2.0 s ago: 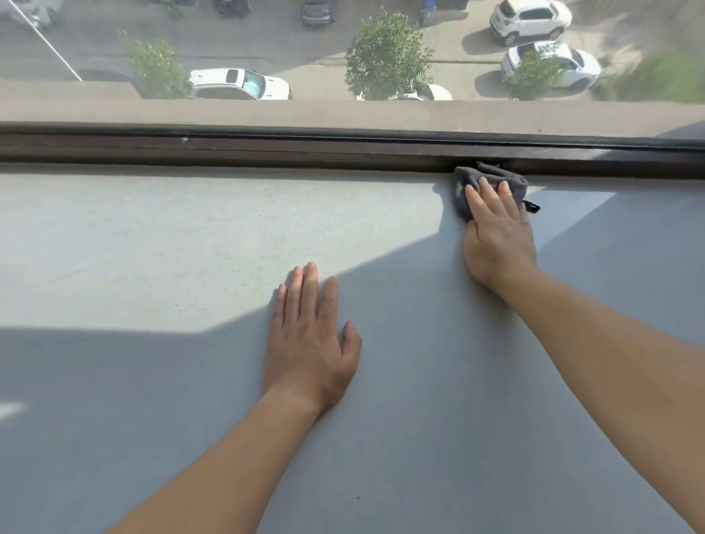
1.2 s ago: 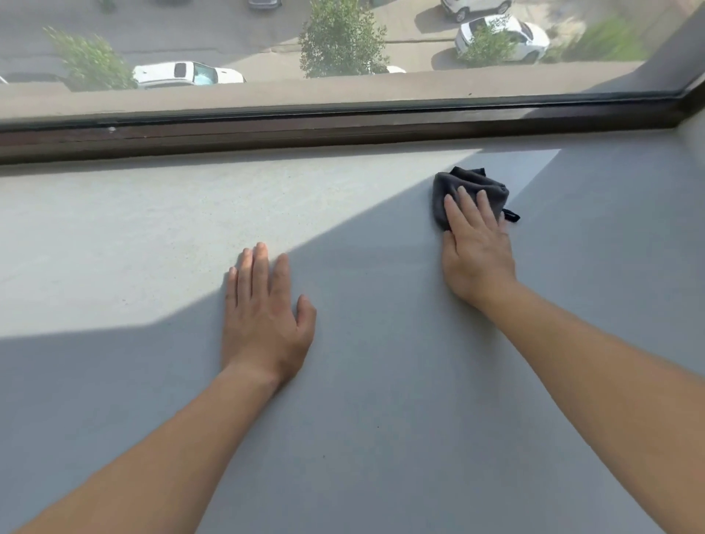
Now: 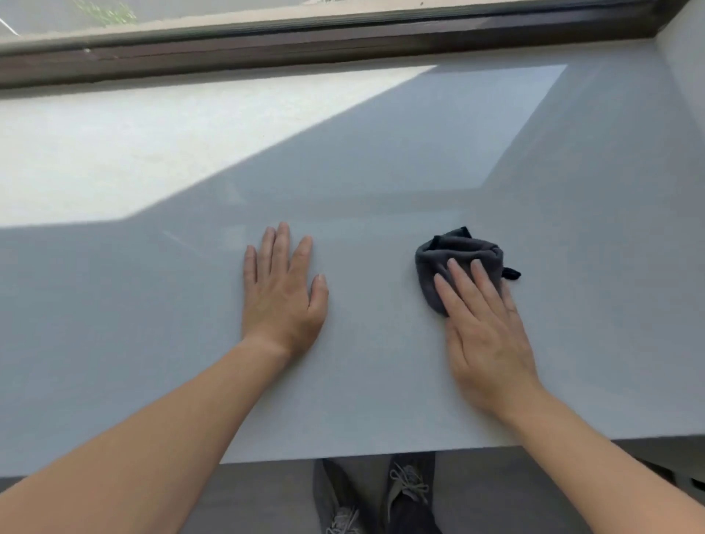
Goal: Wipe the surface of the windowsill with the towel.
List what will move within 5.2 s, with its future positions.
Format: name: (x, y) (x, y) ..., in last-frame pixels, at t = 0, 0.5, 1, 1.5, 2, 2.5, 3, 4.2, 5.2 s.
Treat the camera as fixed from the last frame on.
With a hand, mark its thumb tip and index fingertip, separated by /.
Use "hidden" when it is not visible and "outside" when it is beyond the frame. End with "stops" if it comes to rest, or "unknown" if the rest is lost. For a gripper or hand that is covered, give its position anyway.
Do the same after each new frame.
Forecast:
dark gray towel: (459, 268) (478, 330) (445, 376) (499, 358) (488, 243) (500, 170) (508, 85) (516, 75) (576, 152)
left hand: (317, 277)/(301, 236) (319, 281)/(303, 238) (323, 283)/(304, 239) (385, 274)/(369, 232) (385, 201)/(370, 165) (389, 202)/(371, 171) (394, 171)/(380, 138) (393, 170)/(377, 137) (476, 218)/(452, 178)
right hand: (456, 325)/(440, 277) (467, 389)/(458, 333) (422, 414)/(423, 361) (490, 406)/(478, 349) (466, 278)/(460, 238) (483, 194)/(477, 163) (484, 102)/(488, 76) (506, 94)/(501, 68) (550, 178)/(552, 144)

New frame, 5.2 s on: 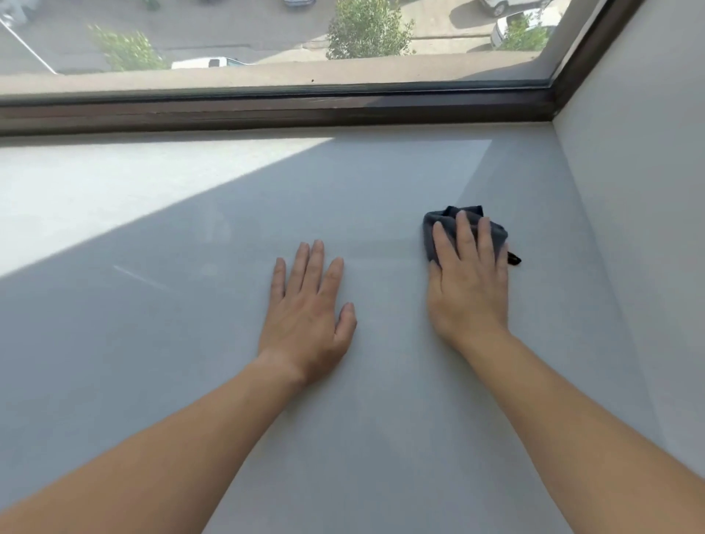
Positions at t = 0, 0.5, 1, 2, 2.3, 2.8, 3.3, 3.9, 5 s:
dark gray towel: (464, 233) (445, 344) (442, 457) (605, 450) (512, 292) (480, 137) (530, 135) (557, 163) (576, 215)
left hand: (348, 302)/(336, 254) (351, 304)/(338, 254) (387, 367)/(385, 317) (412, 357)/(407, 314) (418, 245)/(413, 215) (427, 232)/(413, 190) (425, 230)/(412, 188) (427, 232)/(412, 190) (427, 239)/(410, 196)
right hand: (437, 259)/(443, 222) (431, 392)/(424, 339) (442, 522)/(419, 457) (580, 496)/(570, 428) (493, 322)/(486, 278) (472, 159)/(457, 138) (513, 149)/(517, 124) (523, 180)/(532, 152) (556, 236)/(565, 202)

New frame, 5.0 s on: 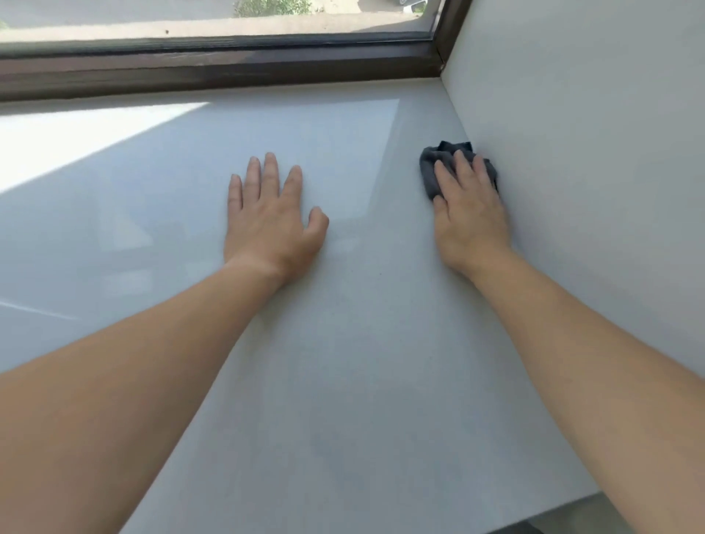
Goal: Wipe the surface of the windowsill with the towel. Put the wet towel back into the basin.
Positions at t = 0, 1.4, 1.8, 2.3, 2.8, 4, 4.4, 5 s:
dark gray towel: (457, 171) (456, 309) (469, 377) (547, 401) (265, 531) outside hidden hidden
left hand: (311, 210)/(291, 167) (344, 343)/(328, 278) (375, 388)/(367, 332) (331, 447)/(322, 379) outside/(165, 468) outside unknown
right hand: (442, 194)/(447, 158) (453, 355)/(442, 307) (465, 434)/(449, 378) (539, 452)/(526, 397) outside outside unknown

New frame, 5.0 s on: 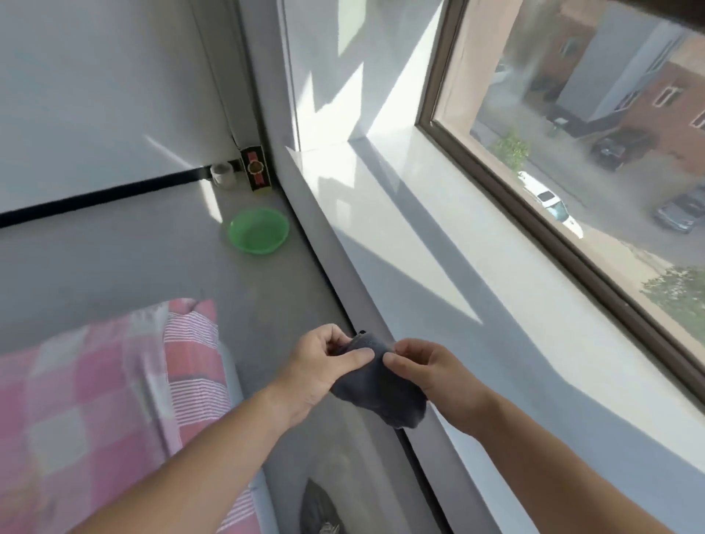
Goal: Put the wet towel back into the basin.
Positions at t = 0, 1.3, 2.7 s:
dark gray towel: (378, 382) (197, 123) (242, 217)
left hand: (373, 352)/(350, 355) (183, 112)/(184, 112) (238, 208)/(238, 207)
right hand: (384, 355)/(387, 369) (204, 115)/(209, 124) (249, 220)/(256, 223)

